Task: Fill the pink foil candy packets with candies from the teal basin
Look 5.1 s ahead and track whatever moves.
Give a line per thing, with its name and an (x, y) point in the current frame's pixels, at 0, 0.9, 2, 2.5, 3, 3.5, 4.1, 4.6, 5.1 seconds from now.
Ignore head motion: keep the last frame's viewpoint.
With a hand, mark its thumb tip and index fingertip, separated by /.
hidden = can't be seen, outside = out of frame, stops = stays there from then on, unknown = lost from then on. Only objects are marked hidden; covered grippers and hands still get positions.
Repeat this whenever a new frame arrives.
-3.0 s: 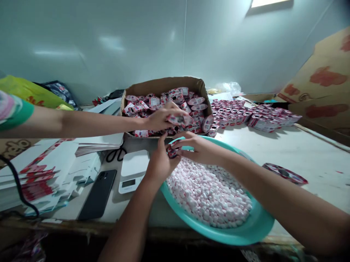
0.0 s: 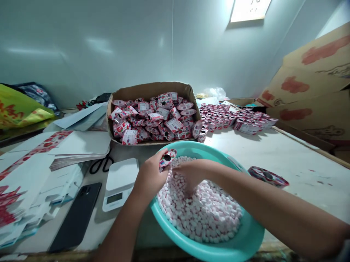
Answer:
pink foil candy packet: (166, 159) (172, 165) (163, 162) (162, 162) (163, 162) (159, 153) (110, 157) (117, 173) (117, 174)
left hand: (170, 165)/(169, 148) (175, 171)/(177, 157) (167, 162)/(163, 145) (165, 164)/(162, 146) (165, 165)/(164, 146) (163, 158)/(153, 139) (117, 160)/(109, 143) (128, 165)/(113, 142) (100, 146)/(106, 143)

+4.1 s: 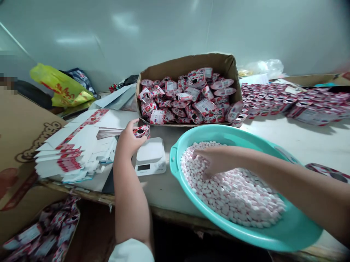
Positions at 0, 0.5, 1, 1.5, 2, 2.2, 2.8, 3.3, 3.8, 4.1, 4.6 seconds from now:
pink foil candy packet: (142, 132) (147, 147) (148, 147) (148, 147) (149, 147) (150, 144) (194, 136) (200, 143) (195, 142) stops
left hand: (147, 136)/(140, 120) (156, 141)/(143, 120) (133, 121)/(138, 119) (146, 121)/(147, 124) (152, 134)/(148, 130) (152, 151)/(151, 139) (195, 144)/(199, 128) (206, 150)/(204, 140) (201, 147)/(199, 142) (202, 148)/(199, 140) (203, 147)/(202, 135)
right hand: (206, 175)/(195, 161) (201, 162)/(193, 158) (212, 183)/(192, 165) (211, 176)/(204, 170) (209, 182)/(189, 158) (211, 186)/(192, 163) (217, 156)/(211, 155) (204, 135)/(197, 135) (198, 141)/(191, 140) (199, 139)/(192, 138) (204, 133)/(198, 133)

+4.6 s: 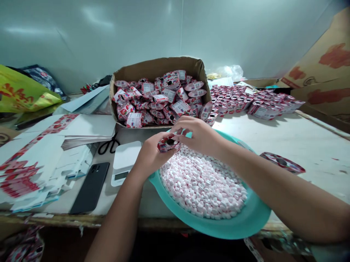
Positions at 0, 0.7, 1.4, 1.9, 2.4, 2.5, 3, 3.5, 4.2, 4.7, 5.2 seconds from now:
pink foil candy packet: (168, 144) (170, 143) (168, 143) (127, 135) (124, 152) stops
left hand: (177, 149)/(175, 137) (177, 149)/(174, 135) (176, 149)/(171, 132) (132, 141)/(122, 123) (127, 147)/(123, 137) (118, 137)/(118, 135) (102, 131)/(108, 138) (102, 131)/(106, 137) (172, 146)/(173, 140) stops
right hand: (176, 136)/(171, 136) (185, 131)/(177, 132) (172, 139)/(176, 144) (176, 143)/(176, 142) unknown

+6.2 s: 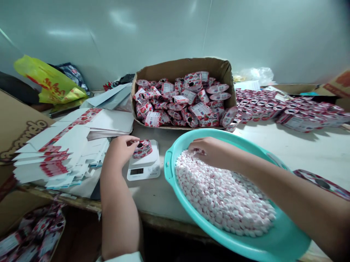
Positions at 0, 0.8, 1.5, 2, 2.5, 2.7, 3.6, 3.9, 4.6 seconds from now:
left hand: (138, 143)/(140, 142) (143, 142)/(143, 145) (137, 135)/(137, 137) (120, 127)/(118, 125) (123, 133)/(121, 129) (122, 132)/(118, 130) (117, 132)/(117, 130) (120, 132)/(120, 131) (119, 132)/(120, 131)

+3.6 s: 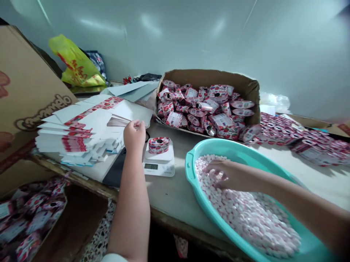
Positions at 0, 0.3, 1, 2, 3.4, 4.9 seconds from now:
pink foil candy packet: (159, 146) (159, 146) (159, 146) (159, 146) (159, 145) (349, 218)
left hand: (142, 123)/(140, 122) (144, 124)/(142, 124) (143, 124)/(143, 123) (145, 126)/(145, 126) (163, 147)/(161, 137) (179, 110)/(172, 109)
right hand: (216, 185)/(204, 175) (213, 164)/(210, 169) unknown

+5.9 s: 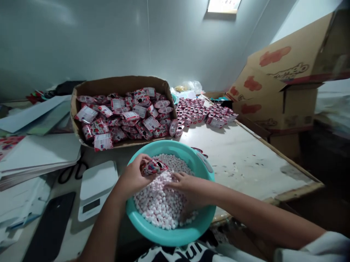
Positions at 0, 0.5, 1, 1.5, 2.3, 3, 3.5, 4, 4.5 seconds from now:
pink foil candy packet: (154, 167) (155, 174) (153, 176) (154, 175) (152, 176) (153, 176) (152, 175) (153, 173) (151, 169)
left hand: (157, 174)/(152, 159) (155, 180)/(162, 167) (154, 182)/(160, 172) (153, 181)/(158, 172) (155, 183)/(160, 171) (155, 181)/(158, 173) (154, 183)/(159, 171) (155, 180)/(159, 169) (155, 174)/(156, 162)
right hand: (185, 220)/(162, 186) (174, 194)/(165, 181) (168, 185)/(159, 167) (178, 212)/(172, 189) (161, 182)/(155, 167) (178, 216)/(176, 193) (163, 180)/(157, 172) (162, 166)/(161, 165) (159, 164)/(155, 165)

